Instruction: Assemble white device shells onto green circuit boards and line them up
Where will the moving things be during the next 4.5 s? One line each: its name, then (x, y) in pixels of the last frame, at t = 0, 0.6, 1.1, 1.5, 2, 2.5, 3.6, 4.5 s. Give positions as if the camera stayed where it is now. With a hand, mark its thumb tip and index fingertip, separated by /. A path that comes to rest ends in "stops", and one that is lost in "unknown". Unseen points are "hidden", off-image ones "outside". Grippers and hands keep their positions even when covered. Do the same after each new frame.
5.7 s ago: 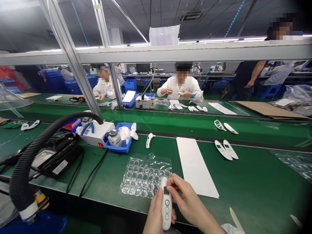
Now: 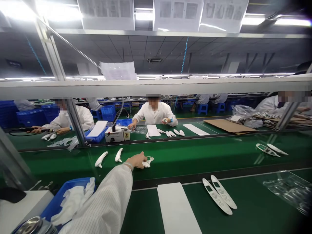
white device body with green circuit board: (146, 164) (131, 232) outside hidden hidden hidden hidden hidden
white front shell with buttons: (149, 159) (142, 225) hidden hidden hidden hidden hidden hidden

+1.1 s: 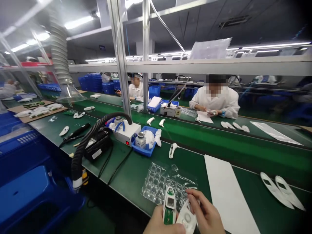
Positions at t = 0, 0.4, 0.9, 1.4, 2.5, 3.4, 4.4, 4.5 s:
white device body with green circuit board: (170, 205) (172, 214) (174, 219) (157, 213) (130, 207) (132, 210) (110, 226) (92, 229)
white front shell with buttons: (187, 218) (186, 226) (186, 224) (172, 217) (144, 203) (145, 207) (126, 212) (114, 209)
left hand: (185, 232)/(174, 216) outside/(187, 222) (186, 227)/(186, 224) (170, 218)/(166, 217) (144, 207)/(142, 215) (145, 212)/(141, 219) (121, 223)/(122, 219) (90, 226)/(104, 217)
right hand: (191, 197)/(188, 195) (179, 215)/(177, 211) (181, 217)/(182, 231) (186, 167)/(186, 172) (161, 170)/(161, 174) (148, 189)/(151, 194) (121, 210)/(122, 221) (109, 206)/(109, 213)

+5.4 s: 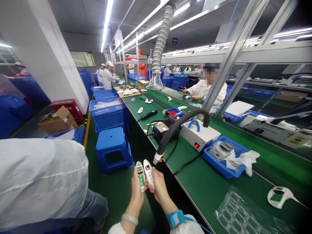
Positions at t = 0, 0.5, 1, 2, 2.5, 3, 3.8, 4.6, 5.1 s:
white device body with green circuit board: (140, 176) (156, 189) (179, 212) outside outside hidden hidden hidden hidden
white front shell with buttons: (149, 175) (182, 206) outside outside hidden hidden hidden hidden hidden
left hand: (137, 166)/(146, 175) (151, 174)/(160, 183) (172, 194)/(176, 194) outside unknown
right hand: (151, 164)/(146, 171) (181, 195)/(170, 198) (208, 229)/(188, 222) outside unknown

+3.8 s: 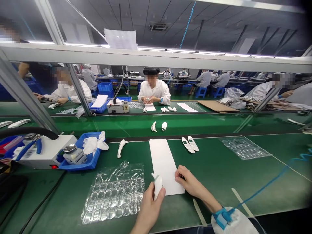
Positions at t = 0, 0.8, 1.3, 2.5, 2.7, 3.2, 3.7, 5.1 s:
white device body with green circuit board: (157, 186) (138, 209) (137, 212) (162, 119) (159, 122) stops
white front shell with buttons: (161, 187) (138, 210) (137, 213) (163, 117) (159, 120) stops
white device body with green circuit board: (154, 127) (154, 127) (154, 127) (154, 127) (130, 113) (127, 128) (123, 151) outside
white front shell with buttons: (164, 126) (164, 126) (164, 126) (164, 126) (164, 126) (131, 122) (134, 143) outside
left hand: (164, 187)/(164, 190) (139, 186)/(153, 201) (139, 188)/(154, 201) (131, 129)/(132, 127) (132, 129)/(135, 125) (125, 136)/(124, 134) (130, 152)/(128, 148) (120, 225)/(117, 222)
right hand: (177, 177)/(178, 181) (149, 188)/(151, 197) (150, 189)/(151, 197) (159, 126)/(158, 125) (145, 129)/(142, 126) (137, 129)/(138, 129) (141, 144)/(140, 141) (114, 211)/(114, 210)

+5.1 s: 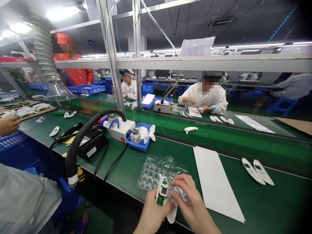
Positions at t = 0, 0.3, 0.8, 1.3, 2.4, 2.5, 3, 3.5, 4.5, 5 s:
white device body with green circuit board: (162, 192) (162, 194) (159, 192) (140, 192) (107, 198) (106, 199) (112, 199) (113, 199) outside (39, 223)
white front shell with buttons: (173, 208) (172, 212) (167, 192) (151, 194) (129, 194) (129, 194) (134, 197) (135, 197) (79, 207) (71, 205)
left hand: (174, 202)/(170, 199) (171, 206)/(171, 203) (164, 201)/(167, 200) (154, 196)/(151, 201) (133, 195)/(133, 202) (133, 195)/(132, 202) (137, 199)/(134, 200) (137, 200)/(135, 201) (62, 216)/(82, 213) (61, 205)/(79, 207)
right hand: (174, 188)/(173, 188) (171, 195)/(169, 203) (182, 187)/(185, 196) (171, 157)/(172, 159) (150, 159)/(149, 162) (150, 158)/(149, 162) (138, 179)/(140, 184) (139, 180)/(141, 184) (81, 198)/(84, 208) (79, 190)/(79, 207)

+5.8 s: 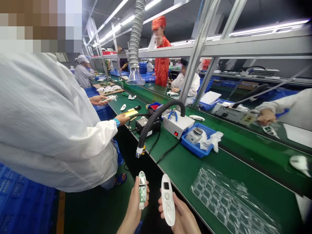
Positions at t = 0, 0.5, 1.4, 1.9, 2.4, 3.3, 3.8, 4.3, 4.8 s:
white device body with green circuit board: (142, 190) (166, 202) (214, 225) outside outside outside outside outside outside
white front shell with buttons: (168, 200) (199, 228) (223, 232) outside outside outside outside outside outside
left hand: (138, 176)/(148, 182) (166, 191)/(170, 190) outside/(220, 227) unknown
right hand: (172, 191)/(162, 195) (209, 224)/(189, 218) outside/(205, 219) outside outside outside outside outside outside

